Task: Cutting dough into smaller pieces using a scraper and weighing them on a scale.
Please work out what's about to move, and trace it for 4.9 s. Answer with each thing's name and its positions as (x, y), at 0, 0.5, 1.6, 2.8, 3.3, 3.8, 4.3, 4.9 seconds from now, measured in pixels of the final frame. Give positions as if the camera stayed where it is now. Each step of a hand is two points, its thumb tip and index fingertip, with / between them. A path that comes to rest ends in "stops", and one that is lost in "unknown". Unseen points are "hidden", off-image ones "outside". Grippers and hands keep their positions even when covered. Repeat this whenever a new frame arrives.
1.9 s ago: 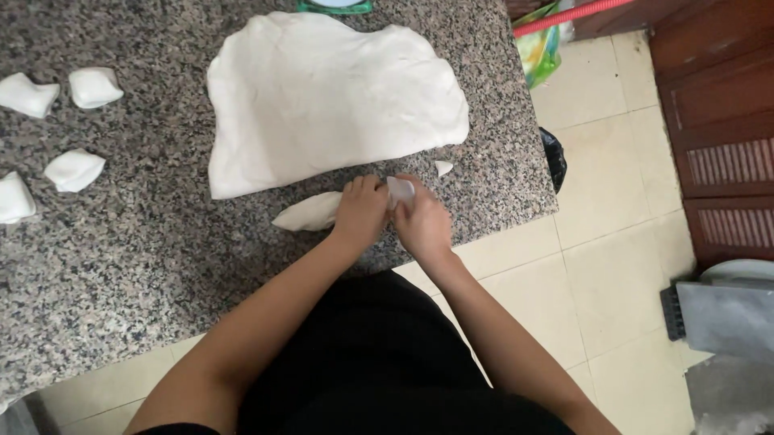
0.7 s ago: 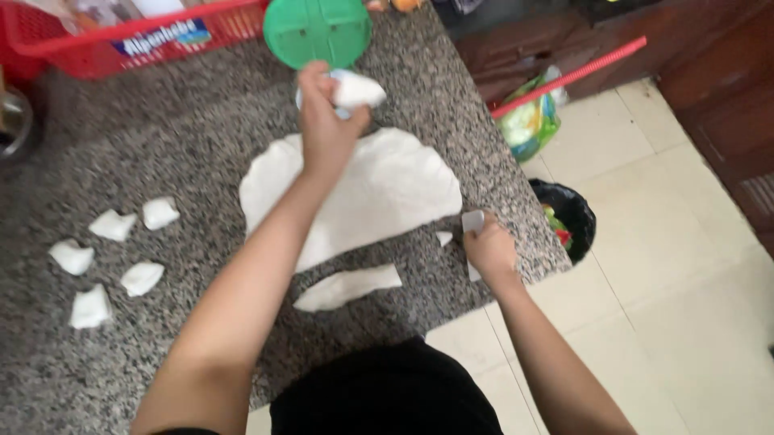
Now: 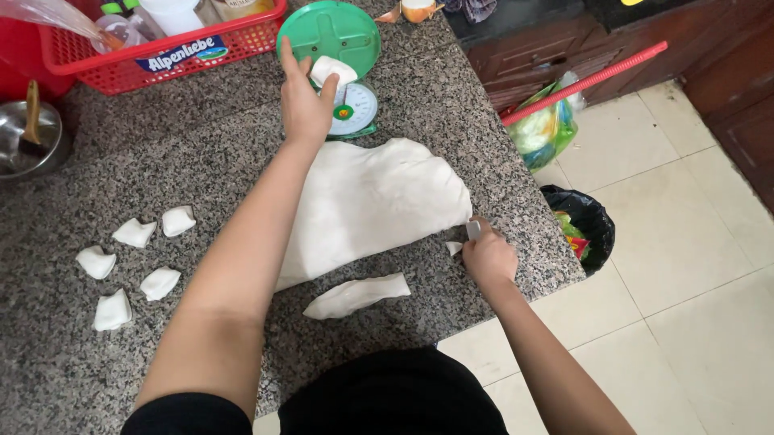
white plastic dough scraper: (473, 231) (473, 233) (477, 250) (521, 276) (490, 256) (444, 238) (457, 270) (479, 255)
strip of white dough: (356, 295) (356, 295) (356, 290) (451, 246) (453, 250) (433, 261) (414, 272) (420, 282)
cut piece of white dough: (333, 73) (336, 70) (197, 239) stops
cut piece of white dough: hidden hidden hidden hidden hidden hidden (457, 246) (417, 140)
left hand: (334, 78)/(277, 38) (343, 79)/(297, 34) (328, 279)/(306, 260) (459, 255)/(437, 232) (467, 271)/(442, 223) (437, 265)/(436, 244) (440, 262)/(432, 233) (419, 156)/(400, 123)
right hand: (472, 242)/(476, 219) (471, 243)/(476, 220) (472, 245)/(478, 228) (520, 265)/(531, 249) (488, 253)/(499, 231) (444, 245)/(440, 225) (461, 284)/(456, 259) (478, 247)/(480, 224)

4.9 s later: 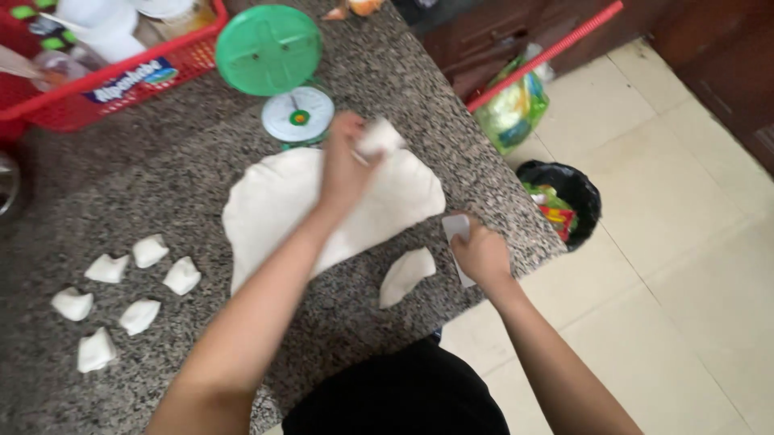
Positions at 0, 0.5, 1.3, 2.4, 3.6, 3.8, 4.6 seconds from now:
white plastic dough scraper: (458, 244) (444, 230) (440, 230) (450, 234) (416, 263) (431, 260) (412, 248)
cut piece of white dough: (379, 140) (274, 85) (285, 92) (440, 230) (33, 254) stops
left hand: (383, 155)/(359, 126) (277, 87)/(224, 57) (298, 107)/(271, 66) (439, 246)/(436, 227) (174, 270)/(170, 262) (344, 288)/(342, 270) (412, 282)/(404, 251)
right hand: (457, 236)/(455, 214) (445, 241)/(443, 218) (439, 240)/(438, 218) (448, 233)/(448, 210) (410, 258)/(420, 248) (428, 253)/(436, 230) (414, 257)/(409, 236)

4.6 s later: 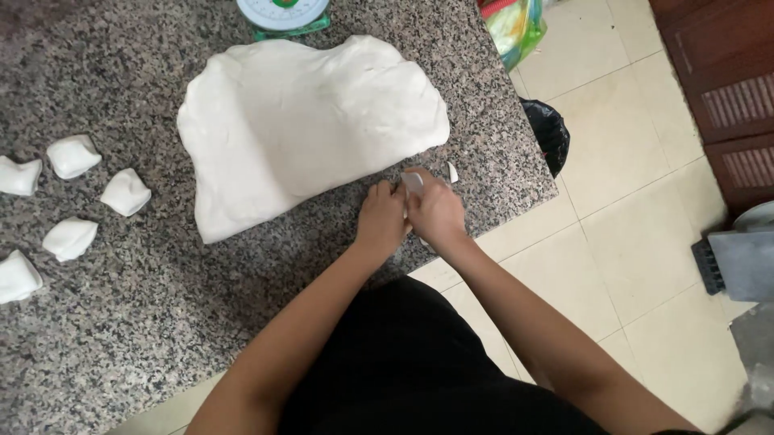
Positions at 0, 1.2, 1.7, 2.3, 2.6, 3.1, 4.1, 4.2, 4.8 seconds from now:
white plastic dough scraper: (412, 185) (471, 174) (467, 156) (465, 158) (474, 182) (468, 189) (449, 183) stops
strip of white dough: (403, 211) (371, 230) stops
cut piece of white dough: hidden (373, 22) outside outside outside outside outside outside outside
left hand: (408, 220)/(401, 187) (367, 53)/(335, 3) outside outside (393, 102)/(405, 92) (434, 177)/(438, 172) outside outside outside
right hand: (415, 194)/(409, 171) (469, 169)/(482, 159) (466, 167)/(473, 147) (465, 169)/(470, 149) (472, 171)/(485, 156) (467, 178)/(477, 160) (447, 177)/(459, 159) stops

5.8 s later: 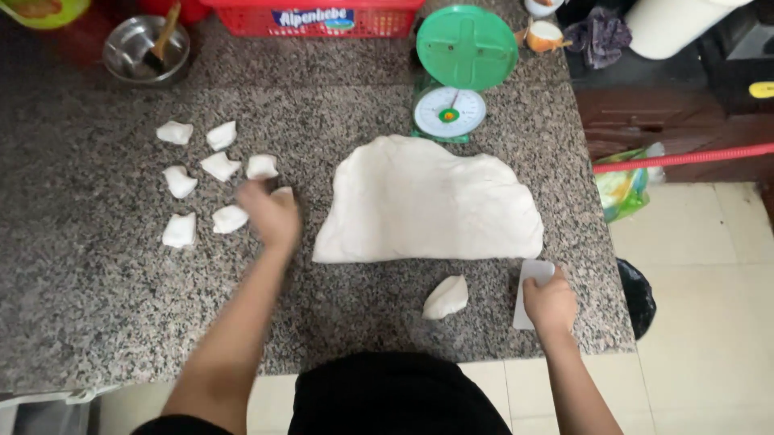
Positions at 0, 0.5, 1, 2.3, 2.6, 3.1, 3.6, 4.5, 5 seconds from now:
white plastic dough scraper: (532, 289) (538, 288) (533, 282) (548, 294) (532, 284) (528, 276) (528, 274) (513, 293) (509, 274)
strip of white dough: (445, 297) (465, 288) (508, 274) (479, 294) (479, 294) (479, 294) (479, 294) (503, 288) (477, 296)
cut piece of white dough: hidden hidden hidden (519, 283) (514, 144) (455, 72) (470, 85) stops
left hand: (282, 192)/(264, 180) (464, 309)/(458, 277) (501, 299)/(495, 262) (501, 300)/(520, 273) (501, 162)/(483, 119) (444, 83)/(411, 26) (489, 231)/(486, 223) (491, 306)/(499, 274) (473, 311)/(470, 279)
right hand: (529, 280)/(551, 271) (537, 279)/(555, 261) (532, 278)/(544, 257) (549, 285)/(562, 263) (531, 280)/(534, 260) (527, 278)/(536, 257) (527, 277)/(535, 257) (512, 289)/(518, 267) (509, 276)/(515, 254)

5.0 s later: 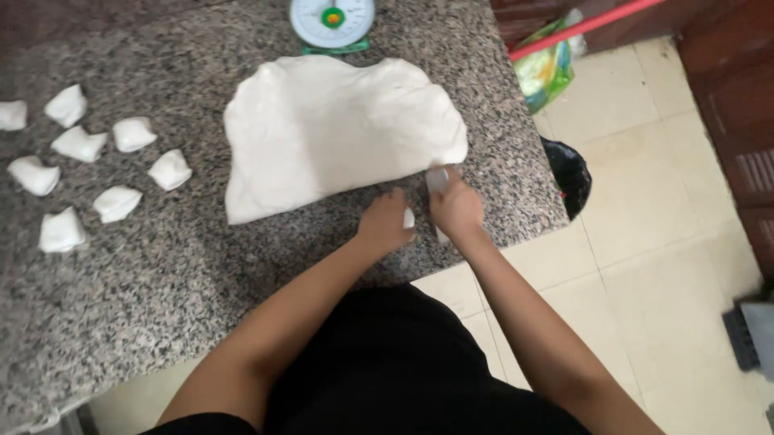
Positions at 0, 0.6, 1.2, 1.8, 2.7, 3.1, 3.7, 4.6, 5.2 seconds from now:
white plastic dough scraper: (438, 190) (476, 208) (445, 184) (444, 187) (445, 184) (443, 187) (444, 188) (440, 180) (440, 179)
strip of white dough: (408, 219) (392, 227) (392, 227) (392, 227) (392, 227) (392, 227) (392, 227) outside outside
cut piece of white dough: outside outside outside outside outside (227, 48) (120, 93) stops
left hand: (410, 235)/(401, 204) (436, 227)/(437, 225) outside outside outside (233, 52)/(189, 24) (259, 175)/(247, 160) outside outside
right hand: (437, 191)/(440, 168) (474, 200)/(484, 173) (445, 195)/(448, 174) (444, 196)/(449, 178) (443, 194)/(449, 174) (441, 196)/(449, 174) (442, 198)/(451, 178) (441, 190)/(448, 173) (440, 189)/(449, 172)

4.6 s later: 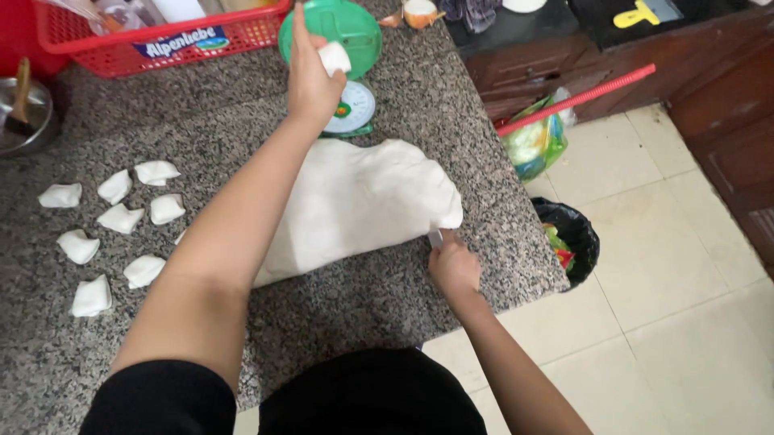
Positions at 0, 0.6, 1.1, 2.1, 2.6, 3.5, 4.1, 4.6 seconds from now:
white plastic dough scraper: (435, 239) (435, 238) (434, 240) (233, 277) (292, 298) (473, 236) stops
strip of white dough: (334, 58) (333, 70) (338, 67) (338, 67) (338, 67) (338, 67) (337, 75) (349, 112)
left hand: (335, 73)/(294, 2) (341, 83)/(290, 21) (308, 147)/(287, 115) (245, 285)/(244, 274) (224, 250)/(211, 247) (326, 60)/(334, 35) (318, 44)/(324, 38) (366, 117)/(339, 96)
right hand: (436, 249)/(443, 233) (435, 248)/(444, 232) (433, 250)/(441, 231) (237, 281)/(226, 265) (300, 307)/(284, 285) (471, 246)/(476, 225) stops

